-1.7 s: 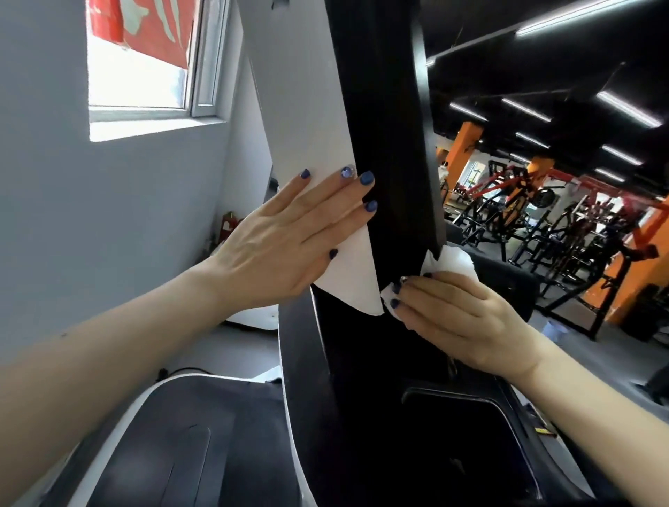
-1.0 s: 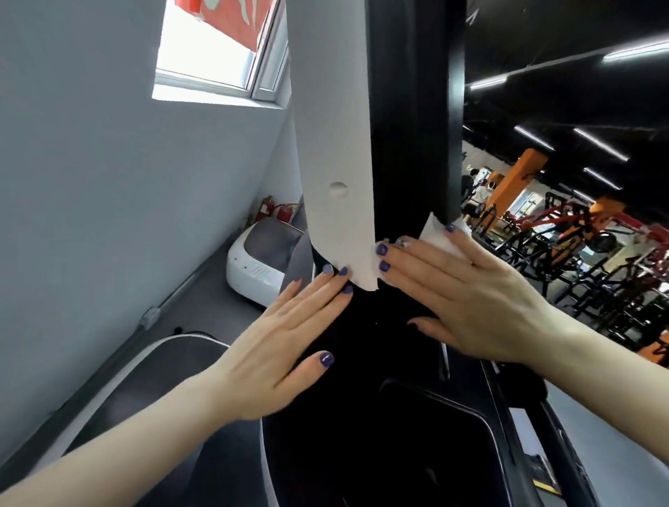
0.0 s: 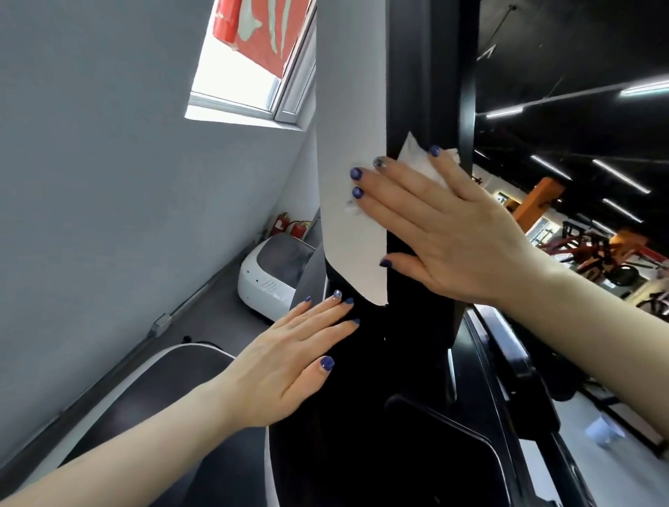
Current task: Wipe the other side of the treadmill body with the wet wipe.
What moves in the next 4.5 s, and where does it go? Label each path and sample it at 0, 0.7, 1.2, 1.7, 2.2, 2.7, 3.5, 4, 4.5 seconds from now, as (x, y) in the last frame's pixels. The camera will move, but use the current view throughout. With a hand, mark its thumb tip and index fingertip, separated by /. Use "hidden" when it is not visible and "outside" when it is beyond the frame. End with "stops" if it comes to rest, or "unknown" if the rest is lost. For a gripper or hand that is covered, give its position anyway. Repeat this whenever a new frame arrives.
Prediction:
white wet wipe: (410, 167) (444, 108) (438, 2) outside outside outside outside outside outside
left hand: (331, 349)/(355, 316) (344, 273)/(362, 216) (345, 237)/(369, 182) (362, 185)/(389, 119) (358, 185)/(383, 119) (331, 171)/(351, 113) (331, 204)/(345, 143) (327, 217)/(339, 159) (326, 227)/(336, 174)
right hand: (382, 247)/(366, 176) (414, 186)/(406, 106) (387, 114)/(375, 16) (396, 56)/outside (402, 11)/outside (349, 13)/outside outside (354, 53)/outside (289, 68)/outside

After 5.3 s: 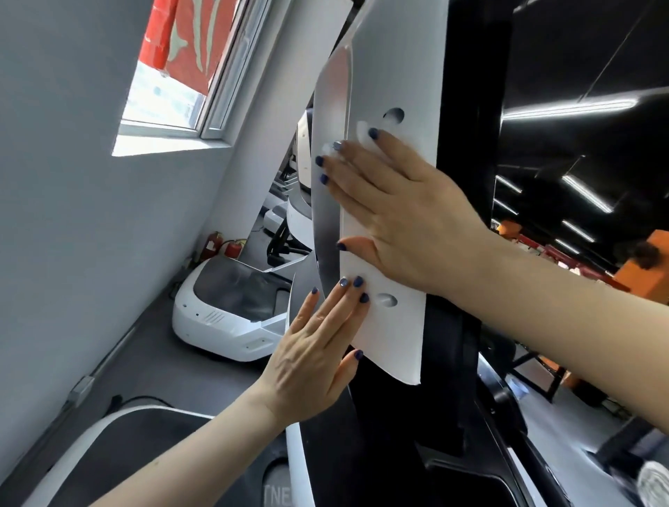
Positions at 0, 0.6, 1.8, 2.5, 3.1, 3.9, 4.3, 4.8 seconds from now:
white wet wipe: (358, 144) (427, 206) (426, 284) (422, 301) (385, 316) (356, 328) (376, 342) (356, 402)
left hand: (352, 345)/(361, 293) (366, 449)/(380, 395) (357, 460)/(368, 403) (353, 464)/(357, 404) (342, 478)/(345, 416) (342, 478)/(344, 416) (343, 481)/(345, 419) (330, 495)/(336, 433)
right hand: (337, 234)/(327, 162) (387, 274)/(374, 206) (390, 342)/(376, 283) (393, 359)/(376, 301) (384, 367)/(356, 318) (367, 355)/(351, 336) (388, 362)/(372, 356) (375, 427)/(354, 402)

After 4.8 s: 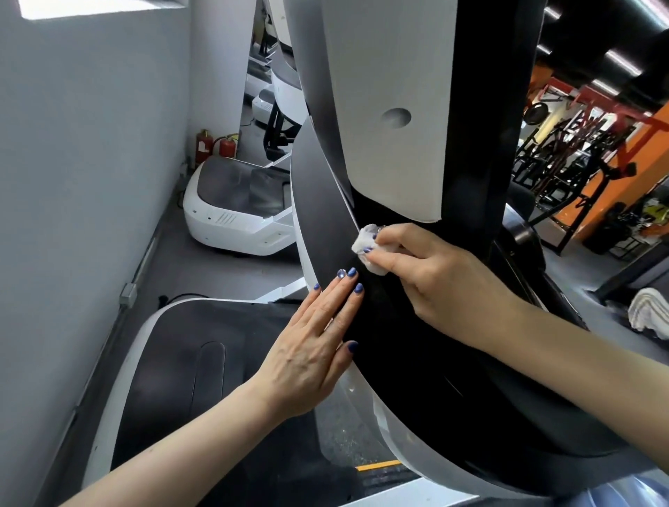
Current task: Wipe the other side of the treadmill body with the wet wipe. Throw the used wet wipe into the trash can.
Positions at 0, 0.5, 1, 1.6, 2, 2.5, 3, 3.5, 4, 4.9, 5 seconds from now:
white wet wipe: (371, 248) (362, 234) (363, 266) (382, 297) (472, 283) (597, 264) (645, 278) outside outside outside outside
left hand: (355, 331)/(354, 281) (353, 329)/(354, 283) (350, 334)/(352, 287) (325, 324)/(341, 301) (456, 319)/(448, 285) (582, 282)/(583, 258) (644, 275)/(628, 276) outside outside outside outside
right hand: (393, 267)/(368, 249) (378, 275)/(361, 230) (383, 286)/(358, 269) (412, 299)/(378, 305) (502, 273)/(476, 292) (603, 263)/(607, 242) (648, 273)/(641, 269) outside outside outside outside

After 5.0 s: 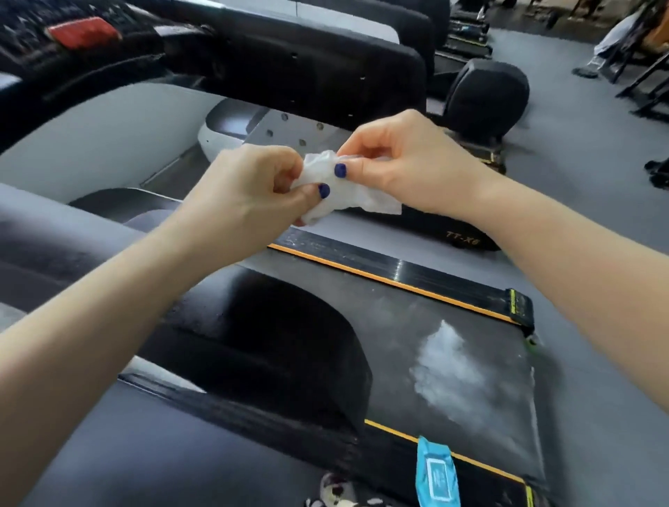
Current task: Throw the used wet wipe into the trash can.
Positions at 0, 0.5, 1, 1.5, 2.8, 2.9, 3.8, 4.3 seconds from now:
white wet wipe: (340, 186) (326, 209) (328, 180) (345, 134) outside outside (567, 472) outside
left hand: (318, 184)/(279, 204) (300, 199)/(273, 241) (303, 184)/(277, 209) (343, 131)/(331, 135) outside outside (589, 482)/(598, 490) outside
right hand: (336, 162)/(336, 168) (322, 180)/(320, 190) (322, 141)/(320, 155) (343, 106)/(345, 121) outside outside (538, 462)/(552, 478) outside

